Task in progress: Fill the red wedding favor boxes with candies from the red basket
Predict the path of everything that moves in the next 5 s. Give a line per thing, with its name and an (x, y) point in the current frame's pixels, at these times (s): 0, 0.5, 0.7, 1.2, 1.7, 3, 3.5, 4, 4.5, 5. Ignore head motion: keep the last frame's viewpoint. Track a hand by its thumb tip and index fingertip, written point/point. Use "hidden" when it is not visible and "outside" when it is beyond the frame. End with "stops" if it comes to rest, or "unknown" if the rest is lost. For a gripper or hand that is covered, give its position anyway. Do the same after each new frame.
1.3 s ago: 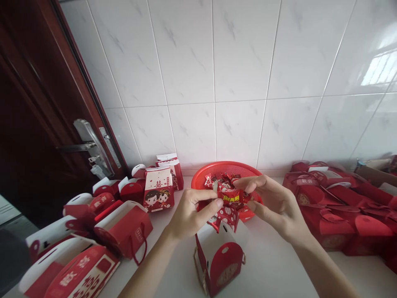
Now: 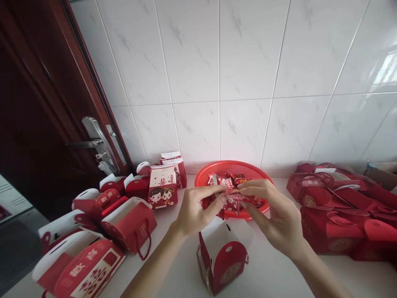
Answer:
small red candy with yellow lettering: (233, 194) (235, 195) (230, 199) (231, 198) (231, 193) (233, 193) (233, 194) (230, 212) (222, 238) hidden
red candy packet with white dots: (231, 208) (232, 213) (227, 209) (223, 191) (226, 202) (228, 204) (225, 201) (206, 182) (211, 186) (222, 192)
left hand: (225, 195)/(231, 192) (228, 197)/(228, 210) (223, 192)/(226, 202) (221, 190)/(226, 192) (223, 192)/(213, 211) (225, 194)/(217, 211) (222, 195)/(228, 195) (202, 181)/(205, 176) (207, 185)/(211, 181) (215, 192)/(220, 189)
right hand: (248, 199)/(240, 196) (250, 200)/(236, 198) (251, 198)/(241, 186) (236, 203)/(235, 198) (240, 196)/(237, 195) (242, 195)/(239, 194) (243, 197)/(245, 198) (232, 203)/(235, 210) (225, 229)/(223, 237) (227, 213)/(226, 211)

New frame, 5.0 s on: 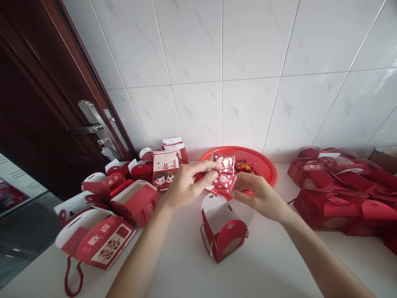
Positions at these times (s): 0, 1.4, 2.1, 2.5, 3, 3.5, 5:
red candy packet with white dots: (224, 173) (235, 176) (234, 170) (227, 164) (208, 158) (208, 177) (202, 187)
red candy packet with round emblem: hidden (225, 193) (226, 189) (224, 186) (241, 174) (233, 187) (221, 216)
left hand: (216, 173)/(222, 171) (228, 173)/(230, 164) (228, 167)/(230, 167) (222, 162)/(222, 159) (204, 154)/(203, 157) (212, 167)/(212, 166) (216, 165)/(216, 164)
right hand: (228, 192)/(227, 191) (233, 187)/(235, 166) (228, 190)/(226, 168) (228, 185)/(230, 172) (244, 172)/(246, 168) (233, 188)/(234, 179) (225, 210)/(220, 207)

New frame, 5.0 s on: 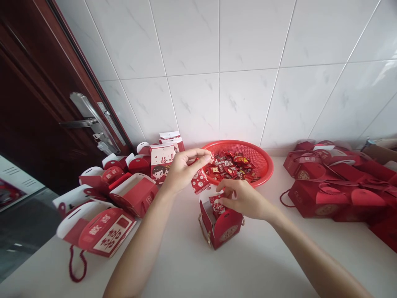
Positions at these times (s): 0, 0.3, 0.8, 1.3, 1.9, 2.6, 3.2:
red candy packet with white dots: (200, 178) (207, 180) (219, 173) (227, 172) (230, 170) (229, 167) (224, 180)
red candy packet with round emblem: (218, 205) (216, 217) stops
left hand: (213, 156)/(213, 156) (216, 159)/(217, 158) (218, 156)/(223, 155) (227, 169)/(226, 174) (234, 177)/(234, 174) (230, 163)/(230, 168) (226, 164)/(228, 171)
right hand: (222, 200)/(217, 197) (222, 180)/(220, 185) (225, 175)/(229, 175) (235, 169)/(239, 172) (234, 172)/(234, 173) (229, 176)/(232, 172) (227, 181)/(228, 182)

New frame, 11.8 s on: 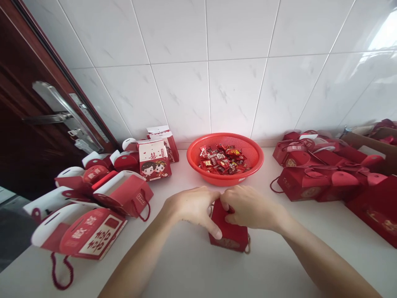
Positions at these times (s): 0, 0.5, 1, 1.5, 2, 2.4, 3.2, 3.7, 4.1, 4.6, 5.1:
red favor box with gold emblem and beige rope handles: (229, 227) (237, 235) (252, 247) (303, 251) (376, 220) (369, 221) (374, 217) (386, 219) stops
red favor box with white double-happiness label: (82, 232) (82, 232) (82, 232) (82, 232) (82, 232) (82, 232) (82, 232) (82, 232) (82, 232) (84, 237) (122, 278)
left hand: (220, 242)/(222, 211) (227, 237)/(224, 212) (233, 240)/(232, 207) (239, 235)/(235, 188) (234, 229)/(232, 197) (232, 227)/(231, 198) (211, 230)/(213, 202) (135, 176)/(138, 168) (88, 196)/(92, 192) (72, 213)/(80, 202) (122, 211)/(127, 206)
right hand: (234, 216)/(238, 216) (239, 212)/(241, 218) (245, 215)/(245, 213) (294, 221)/(294, 221) outside/(394, 212) (335, 210)/(329, 215) (352, 215)/(352, 223) (257, 243)/(254, 252) (233, 273)/(240, 293) (233, 269)/(241, 290) (232, 261)/(236, 276)

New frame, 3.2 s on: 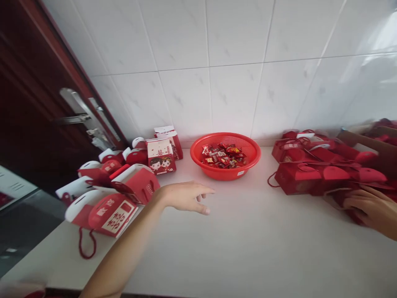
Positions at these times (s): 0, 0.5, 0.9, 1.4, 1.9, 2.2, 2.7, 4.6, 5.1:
red favor box with gold emblem and beige rope handles: (356, 204) (340, 191) (340, 191) (340, 191) (340, 191) (340, 191) (340, 191) hidden hidden
red favor box with white double-happiness label: (104, 213) (104, 213) (104, 213) (106, 213) (141, 231) (205, 195) (232, 205) hidden hidden
left hand: (210, 213)/(213, 192) (147, 165)/(148, 160) (108, 183)/(110, 181) (96, 196)/(100, 189) (138, 191)/(141, 189) (204, 175)/(207, 181) (230, 180)/(238, 185) unknown
right hand: (342, 206)/(341, 213) (250, 225)/(247, 232) (229, 251)/(234, 266) (229, 247)/(235, 263) (228, 240)/(231, 252) (241, 202)/(244, 213) (243, 202)/(254, 211) unknown

